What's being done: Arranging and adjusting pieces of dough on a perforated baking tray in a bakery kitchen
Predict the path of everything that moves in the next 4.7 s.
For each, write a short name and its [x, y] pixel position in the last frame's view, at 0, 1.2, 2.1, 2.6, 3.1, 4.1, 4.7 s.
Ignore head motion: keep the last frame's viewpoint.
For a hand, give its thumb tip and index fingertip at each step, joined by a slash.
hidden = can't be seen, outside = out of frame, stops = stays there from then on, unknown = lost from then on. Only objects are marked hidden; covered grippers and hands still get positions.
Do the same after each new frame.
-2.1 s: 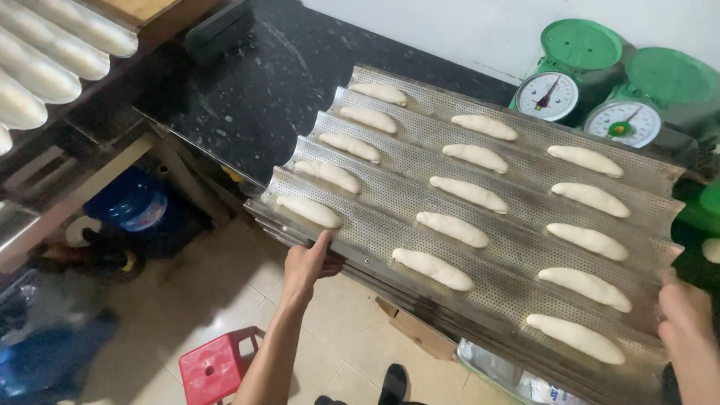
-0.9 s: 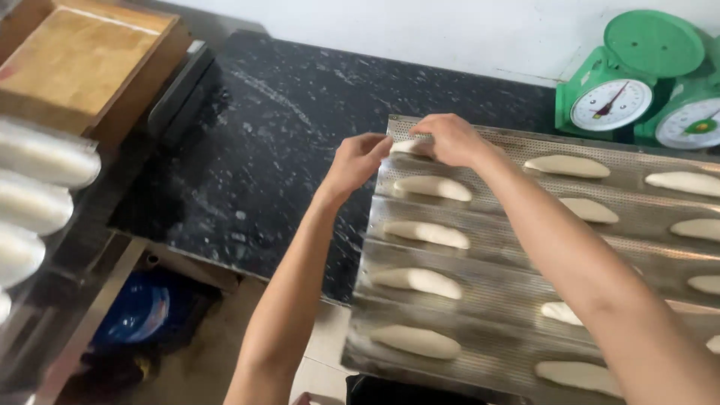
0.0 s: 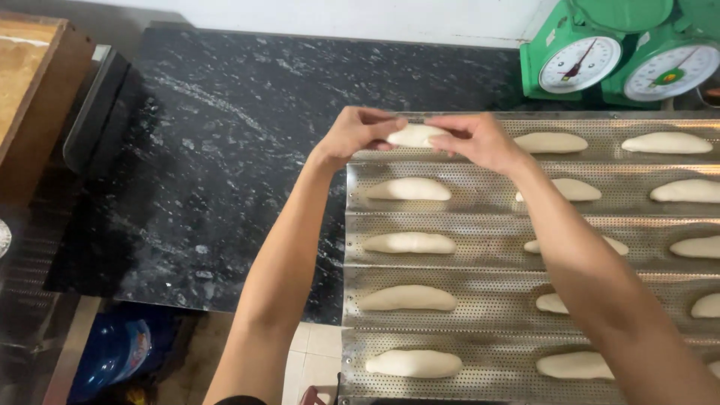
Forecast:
oblong dough piece: [408, 190] [387, 190] [417, 189] stops
left hand: [405, 126]/[399, 116] [390, 169]/[387, 174] [379, 189]/[372, 179] [374, 199]/[368, 197] [407, 253]/[400, 237] [382, 242]/[363, 234] [405, 299]/[401, 294]
right hand: [434, 143]/[429, 122] [388, 198]/[386, 188] [453, 191]/[449, 178] [405, 234]/[400, 224] [421, 262]/[419, 241] [446, 260]/[443, 242] [406, 324]/[402, 295]

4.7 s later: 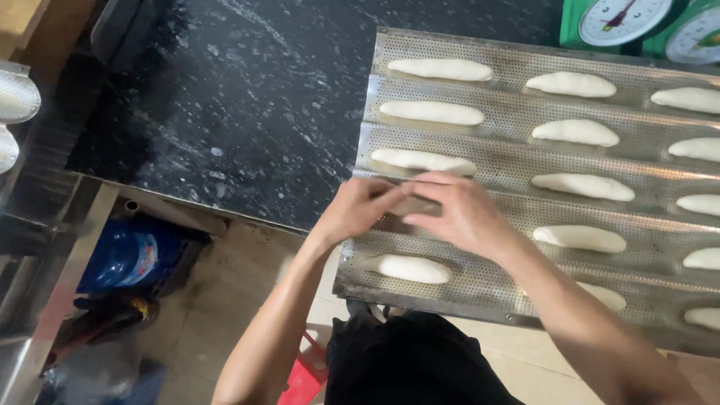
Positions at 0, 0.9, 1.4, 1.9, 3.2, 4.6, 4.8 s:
oblong dough piece: [408, 269] [408, 269] [382, 269] [421, 258] [416, 268] stops
oblong dough piece: [571, 84] [571, 84] [571, 84] [571, 84] [571, 84] [605, 74] [592, 86]
left hand: [411, 191]/[407, 197] [387, 213]/[372, 195] [395, 255]/[391, 258] [416, 263]/[413, 244] [383, 261]/[364, 250] [597, 54]/[573, 52] [558, 78]/[545, 70]
right hand: [407, 222]/[408, 198] [460, 233]/[459, 215] [392, 280]/[387, 265] [439, 285]/[434, 258] [491, 278]/[486, 260] [640, 82]/[629, 63] [642, 91]/[638, 78]

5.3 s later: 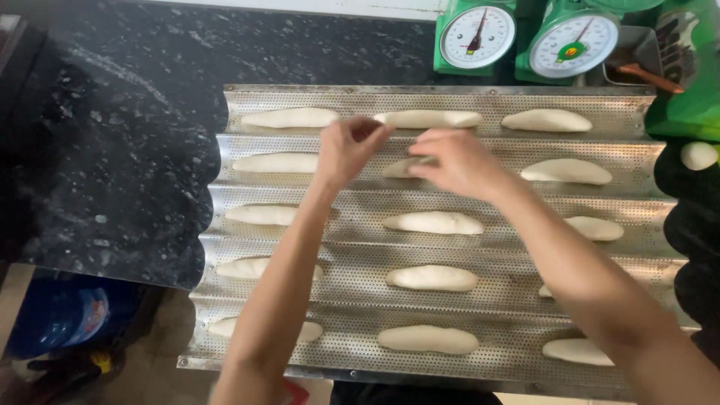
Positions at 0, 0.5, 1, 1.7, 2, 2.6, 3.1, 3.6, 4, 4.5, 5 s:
oblong dough piece: [411, 169] [429, 168] [433, 162] [427, 167] stops
oblong dough piece: [433, 223] [433, 223] [433, 223] [418, 223] [434, 221] [440, 218] [427, 221] stops
left hand: [397, 129]/[388, 130] [433, 167]/[419, 160] [400, 160]/[395, 151] [407, 195]/[402, 197] [440, 206]/[433, 228] [420, 220]/[413, 212] [400, 229]/[373, 223] [440, 283]/[427, 283] [432, 279]/[426, 258] [385, 283]/[372, 272] [392, 313]/[385, 310]
right hand: [415, 168]/[413, 158] [444, 179]/[445, 159] [476, 169]/[470, 154] [415, 230]/[413, 219] [428, 234]/[422, 215] [472, 231]/[464, 212] [450, 256]/[447, 242] [440, 302]/[438, 275] [472, 290]/[459, 262] [485, 287]/[483, 274] [416, 347]/[412, 330]

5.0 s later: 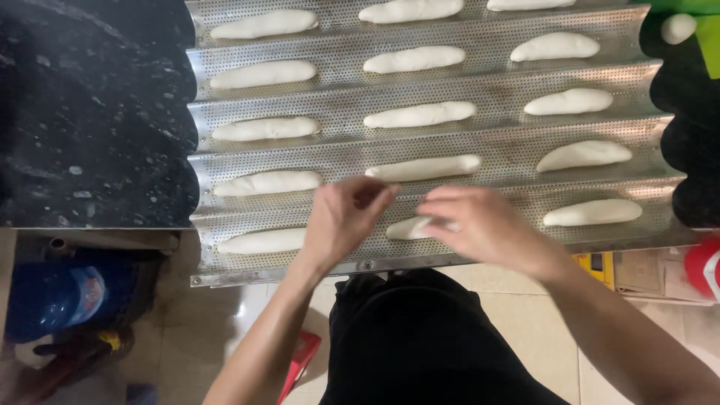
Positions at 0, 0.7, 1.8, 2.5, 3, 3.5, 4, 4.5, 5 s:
oblong dough piece: [421, 228] [438, 226] [430, 224] stops
oblong dough piece: [531, 3] hidden hidden outside outside outside stops
oblong dough piece: [555, 47] [555, 47] [555, 47] [555, 47] [555, 47] [555, 47] [555, 47] [575, 40] [600, 22]
left hand: [400, 189]/[391, 194] [430, 245]/[423, 227] [394, 234]/[362, 232] outside outside outside outside/[532, 9] [590, 32]/[566, 31] [600, 14]/[575, 14]
right hand: [425, 225]/[420, 213] [453, 238]/[448, 218] [502, 209]/[491, 188] [520, 3]/outside outside outside [570, 40]/[558, 28] [596, 44]/[590, 20] [632, 29]/[624, 13]

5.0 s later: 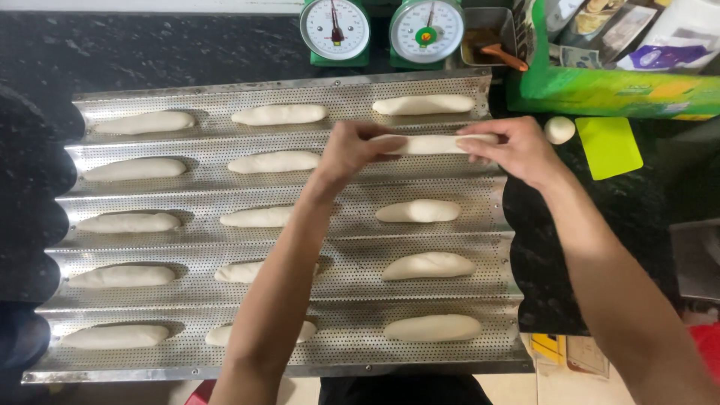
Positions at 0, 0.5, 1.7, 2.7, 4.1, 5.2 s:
oblong dough piece: [419, 211] [419, 211] [434, 196] [435, 209] [428, 216] [428, 216]
oblong dough piece: [429, 267] [429, 267] [429, 267] [429, 267] [444, 263] [438, 265]
oblong dough piece: [433, 328] [433, 328] [433, 328] [433, 328] [433, 328] [449, 341]
left hand: [412, 146]/[404, 138] [388, 162]/[367, 154] [438, 200]/[428, 186] [397, 214]/[379, 209] [417, 273]/[409, 260] [443, 350]/[431, 339]
right hand: [461, 153]/[458, 136] [476, 160]/[475, 140] [450, 206]/[442, 184] [481, 210]/[481, 198] [482, 278]/[473, 258] [446, 363]/[440, 337]

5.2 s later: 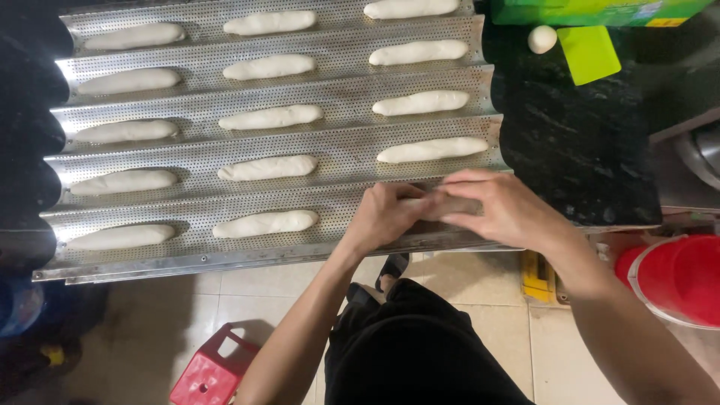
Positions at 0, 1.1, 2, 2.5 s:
oblong dough piece: [446, 206] [434, 206] stops
left hand: [440, 199]/[429, 209] [392, 213]/[372, 207] [417, 106]/[397, 91] [390, 93]/[381, 89]
right hand: [443, 222]/[436, 203] [484, 205]/[483, 189] [451, 100]/[455, 77] [473, 97]/[472, 81]

